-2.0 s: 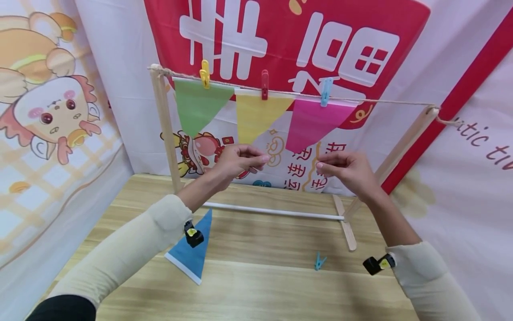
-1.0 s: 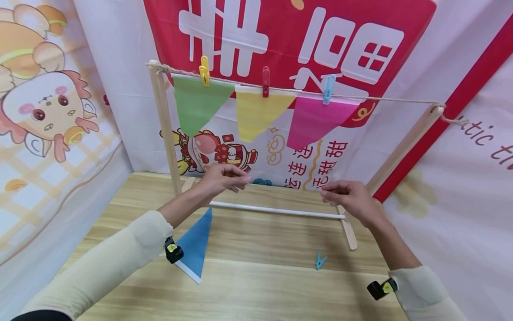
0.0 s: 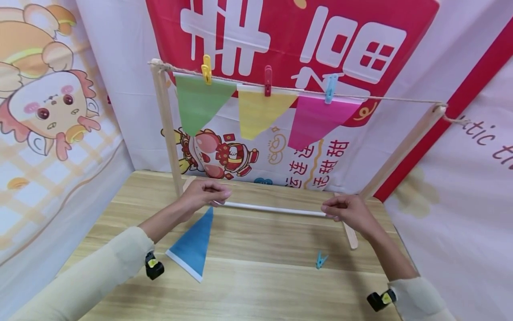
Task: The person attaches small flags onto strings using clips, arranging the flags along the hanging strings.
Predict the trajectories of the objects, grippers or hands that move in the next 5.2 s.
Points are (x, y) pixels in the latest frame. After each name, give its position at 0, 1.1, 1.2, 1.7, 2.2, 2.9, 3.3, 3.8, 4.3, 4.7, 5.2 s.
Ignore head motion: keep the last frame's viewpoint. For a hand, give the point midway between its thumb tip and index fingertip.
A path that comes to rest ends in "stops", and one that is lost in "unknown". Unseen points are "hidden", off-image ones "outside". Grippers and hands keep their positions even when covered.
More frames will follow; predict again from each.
left hand: (225, 191) (208, 216) (207, 219) (204, 231) (198, 237) (187, 258) (178, 270) (182, 267) (184, 266) (183, 261) (178, 254)
right hand: (317, 206) (322, 229) (322, 230) (325, 237) (329, 243) (322, 255) (315, 253) (313, 255) (312, 255) (312, 255) (312, 250)

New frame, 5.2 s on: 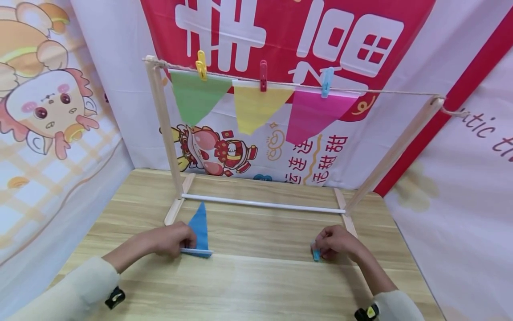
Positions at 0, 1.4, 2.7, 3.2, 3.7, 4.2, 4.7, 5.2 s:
blue triangular flag: (198, 235) (214, 227) (233, 215) (237, 202) (246, 187) (251, 177) (257, 167) (268, 162)
teal clothespin: (316, 254) (312, 242) (315, 231) (320, 220) (326, 208) (329, 196) (332, 187) (338, 174)
left hand: (179, 250) (208, 224) (231, 206) (236, 192) (243, 176) (245, 166) (252, 154) (263, 150)
right hand: (311, 245) (308, 233) (311, 223) (315, 212) (321, 198) (323, 187) (327, 176) (333, 163)

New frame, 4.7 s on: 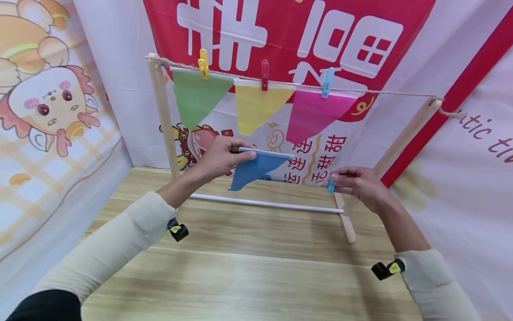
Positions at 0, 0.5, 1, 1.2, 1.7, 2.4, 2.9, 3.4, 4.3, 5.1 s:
blue triangular flag: (257, 166) (268, 161) (274, 156) (274, 153) (280, 147) (290, 138) (296, 136) (307, 134) (321, 135) (340, 140)
teal clothespin: (331, 186) (337, 173) (339, 163) (341, 158) (342, 150) (350, 135) (353, 127) (358, 117) (377, 102) (380, 92)
left hand: (253, 153) (263, 149) (269, 141) (271, 137) (274, 131) (285, 120) (290, 119) (300, 114) (313, 119) (336, 122)
right hand: (327, 175) (332, 163) (336, 151) (338, 145) (338, 137) (348, 121) (352, 113) (356, 101) (378, 83) (382, 70)

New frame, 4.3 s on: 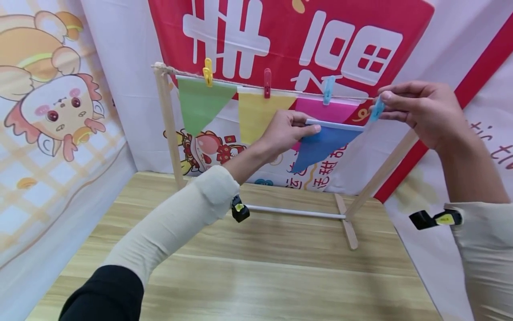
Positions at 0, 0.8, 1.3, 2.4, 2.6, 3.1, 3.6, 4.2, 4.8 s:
blue triangular flag: (322, 141) (341, 146) (353, 142) (370, 129) (373, 127) (379, 126) (377, 125) stops
teal clothespin: (377, 110) (380, 99) (377, 96) (384, 89) (386, 88) (393, 90) (393, 94) stops
left hand: (315, 125) (337, 129) (348, 123) (359, 112) (361, 110) (368, 110) (365, 107) stops
right hand: (378, 91) (382, 79) (376, 77) (387, 68) (390, 66) (398, 65) (396, 71) (394, 78) (389, 84)

